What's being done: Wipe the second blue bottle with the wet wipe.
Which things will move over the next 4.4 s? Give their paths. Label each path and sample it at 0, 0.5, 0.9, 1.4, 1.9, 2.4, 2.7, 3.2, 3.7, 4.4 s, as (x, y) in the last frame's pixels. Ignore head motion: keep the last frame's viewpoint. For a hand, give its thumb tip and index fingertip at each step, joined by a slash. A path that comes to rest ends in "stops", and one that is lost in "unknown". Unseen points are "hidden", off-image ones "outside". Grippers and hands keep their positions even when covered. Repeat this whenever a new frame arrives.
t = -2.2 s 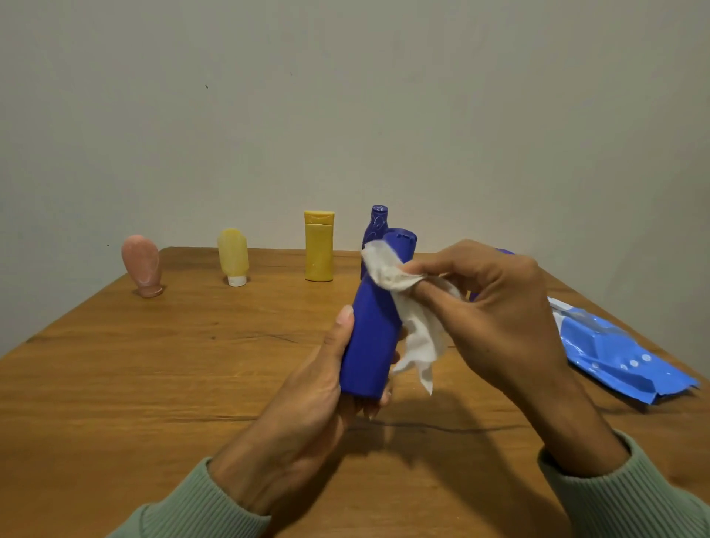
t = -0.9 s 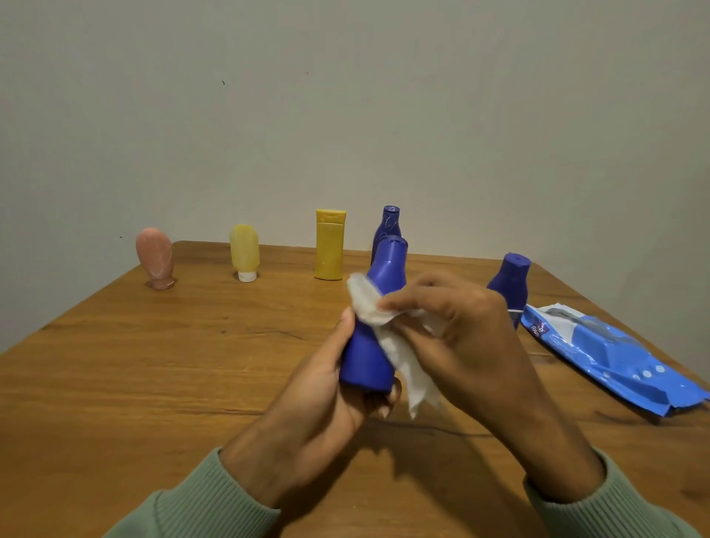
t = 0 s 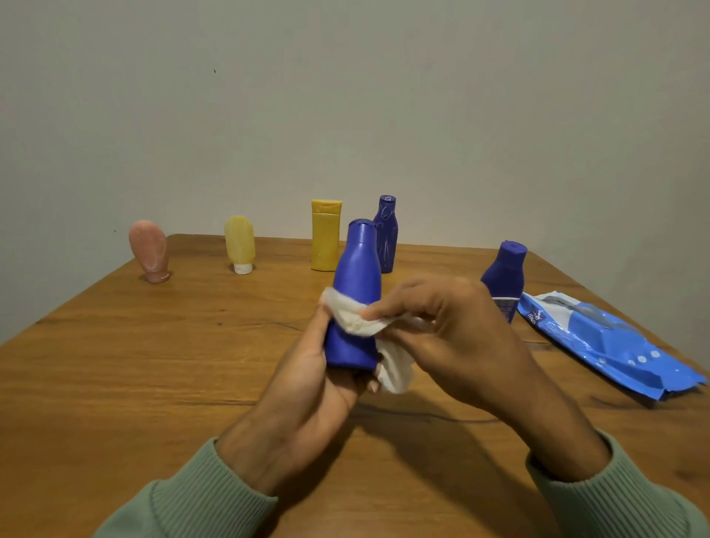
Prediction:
blue plastic bottle: (356, 295) (367, 300) (374, 310) (369, 304) (372, 310) (344, 301) (352, 302) (362, 290) (350, 298) (351, 296)
white wet wipe: (375, 331) (391, 327) (398, 306) (389, 327) (404, 296) (364, 353) (402, 313) (374, 314) (363, 348) (363, 358)
left hand: (336, 296)/(382, 300) (346, 297)/(386, 302) (357, 299)/(400, 319) (352, 295)/(389, 305) (357, 295)/(402, 315) (332, 289)/(381, 311) (342, 290)/(394, 310) (352, 305)/(393, 296) (347, 293)/(379, 298) (331, 288)/(394, 306)
right hand: (374, 327)/(357, 305) (387, 310)/(374, 290) (396, 294)/(389, 270) (384, 310)/(375, 288) (402, 281)/(397, 264) (357, 348)/(343, 329) (393, 301)/(382, 282) (379, 314)/(366, 293) (369, 343)/(352, 322) (360, 356)/(344, 340)

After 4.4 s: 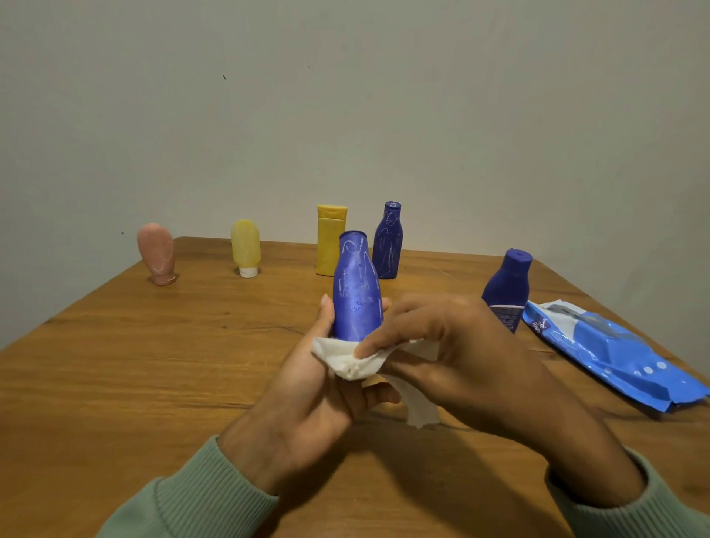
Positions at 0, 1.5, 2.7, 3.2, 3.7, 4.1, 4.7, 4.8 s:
blue plastic bottle: (357, 302) (364, 307) (376, 315) (370, 311) (366, 308) (369, 308) (380, 314) (378, 314)
white wet wipe: (369, 365) (380, 348) (378, 330) (381, 331) (383, 344) (390, 328) (378, 306) (372, 311)
left hand: (338, 293)/(400, 313) (347, 298)/(402, 325) (365, 315)/(405, 321) (349, 312)/(396, 312) (345, 303)/(400, 318) (352, 301)/(402, 315) (365, 307)/(413, 319) (366, 313)/(405, 315)
right hand: (366, 363)/(351, 347) (386, 340)/(365, 322) (376, 321)/(360, 302) (388, 339)/(371, 316) (366, 344)/(364, 323) (382, 322)/(377, 299) (380, 310)/(381, 280) (362, 322)/(364, 288)

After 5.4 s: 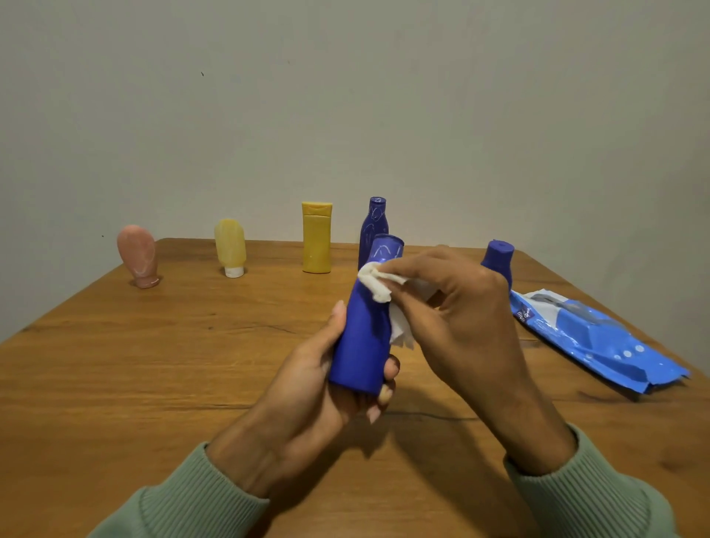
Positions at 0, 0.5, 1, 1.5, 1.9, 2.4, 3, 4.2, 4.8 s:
blue plastic bottle: (367, 316) (360, 313) (351, 310) (373, 318) (379, 317) (374, 318) (364, 316) (375, 310) (360, 314)
white wet wipe: (388, 293) (399, 287) (380, 310) (416, 263) (412, 282) (420, 275) (401, 306) (406, 289) (406, 291)
left hand: (349, 303)/(405, 329) (338, 300)/(404, 334) (336, 302)/(394, 330) (351, 301)/(416, 350) (360, 314)/(391, 343) (353, 298)/(409, 340) (342, 301)/(406, 328) (355, 311)/(387, 328) (339, 294)/(403, 332)
right hand: (385, 283)/(379, 260) (388, 277)/(384, 254) (371, 303)/(363, 284) (405, 252)/(409, 225) (387, 268)/(392, 259) (406, 255)/(408, 238) (390, 289)/(385, 271) (393, 276)/(393, 255) (395, 268)/(393, 250)

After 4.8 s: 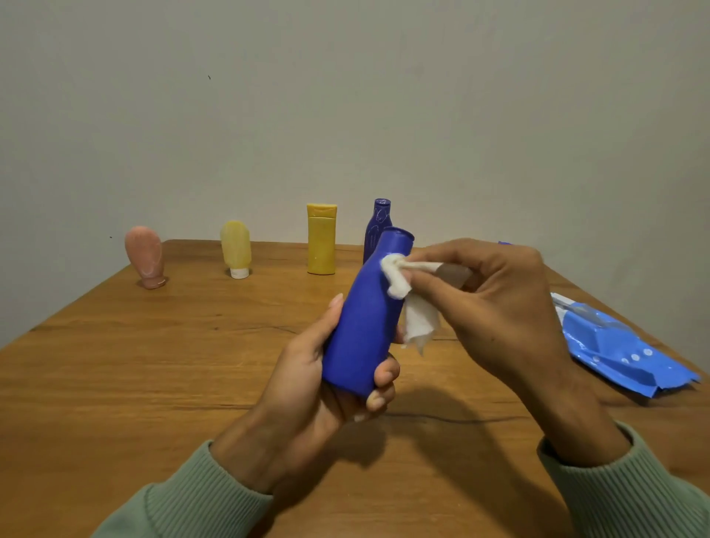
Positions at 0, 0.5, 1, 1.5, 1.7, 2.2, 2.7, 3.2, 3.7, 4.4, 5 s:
blue plastic bottle: (367, 315) (359, 308) (359, 301) (375, 315) (365, 310) (364, 314) (340, 315) (328, 324) (324, 322) (325, 323) (318, 326)
white wet wipe: (414, 293) (375, 349) (371, 371) (403, 300) (382, 351) (372, 339) (407, 341) (379, 343) (352, 354) (387, 331) (352, 348)
left hand: (347, 295)/(410, 333) (336, 289)/(402, 326) (337, 288)/(392, 305) (356, 297)/(403, 325) (347, 292)/(404, 323) (344, 295)/(394, 318) (322, 292)/(370, 314) (342, 303)/(346, 307) (339, 304)/(360, 314) (337, 303)/(338, 316) (334, 308)/(348, 316)
right hand: (403, 269)/(401, 252) (361, 342)/(357, 329) (352, 371)/(346, 354) (389, 289)/(392, 268) (369, 346)/(358, 326) (358, 330)/(350, 310) (385, 337)/(378, 321) (361, 336)/(358, 326) (337, 347)/(341, 340) (372, 320)/(375, 311) (346, 344)/(339, 325)

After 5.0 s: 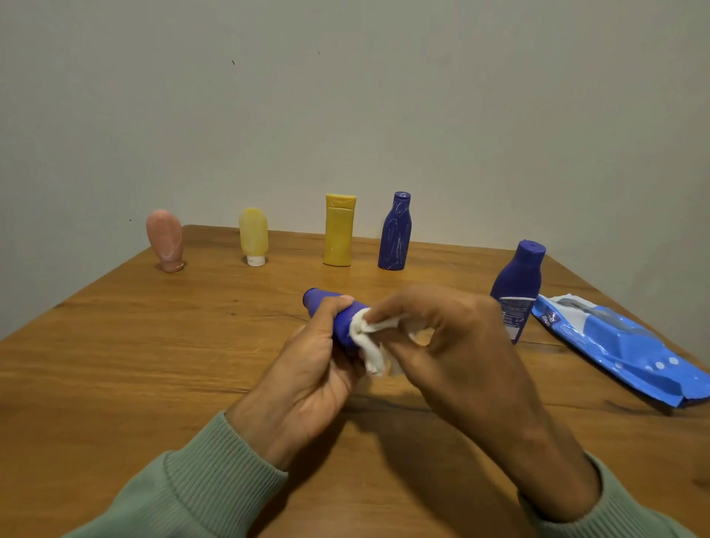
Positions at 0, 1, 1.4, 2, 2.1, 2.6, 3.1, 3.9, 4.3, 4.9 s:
blue plastic bottle: (338, 317) (343, 316) (343, 315) (346, 318) (344, 319) (348, 319) (351, 317) (377, 300) (381, 292) (384, 304)
white wet wipe: (376, 341) (355, 363) (377, 353) (400, 334) (380, 342) (387, 353) (402, 343) (443, 342) (451, 319) (466, 309)
left hand: (355, 299)/(369, 308) (349, 308)/(366, 316) (363, 298)/(376, 313) (362, 305)/(365, 319) (366, 307)/(377, 319) (364, 302)/(373, 317) (369, 301)/(373, 310) (398, 312)/(401, 304) (400, 319)/(397, 289) (404, 328)/(389, 275)
right hand: (370, 336)/(364, 316) (353, 355)/(344, 339) (369, 346)/(357, 328) (394, 329)/(386, 311) (375, 339)/(368, 321) (374, 339)/(369, 326) (388, 327)/(383, 319) (413, 334)/(410, 325) (427, 303)/(427, 295) (447, 285)/(443, 271)

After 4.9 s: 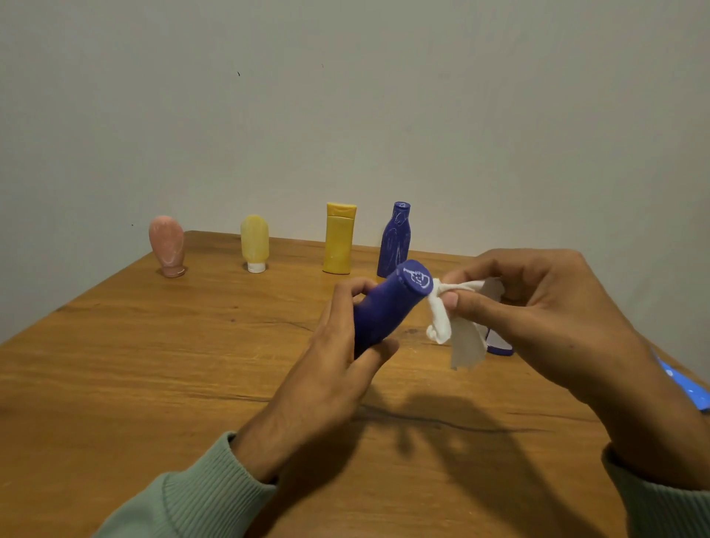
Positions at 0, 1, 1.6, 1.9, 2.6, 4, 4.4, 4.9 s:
blue plastic bottle: (382, 313) (360, 325) (361, 320) (365, 320) (356, 328) (368, 332) (372, 343) (384, 357)
white wet wipe: (461, 319) (409, 330) (428, 321) (446, 318) (408, 341) (461, 349) (431, 355) (449, 332)
left hand: (401, 337)/(387, 284) (365, 347)/(397, 309) (353, 354)/(390, 309) (356, 354)/(395, 313) (364, 347)/(402, 297) (353, 354)/(390, 301) (352, 355)/(387, 298) (359, 369)/(403, 333)
right hand: (442, 295)/(439, 281) (396, 314)/(390, 291) (409, 294)/(409, 272) (426, 292)/(421, 267) (397, 312)/(389, 292) (429, 320)/(418, 314) (421, 329)/(387, 333) (439, 322)/(407, 318)

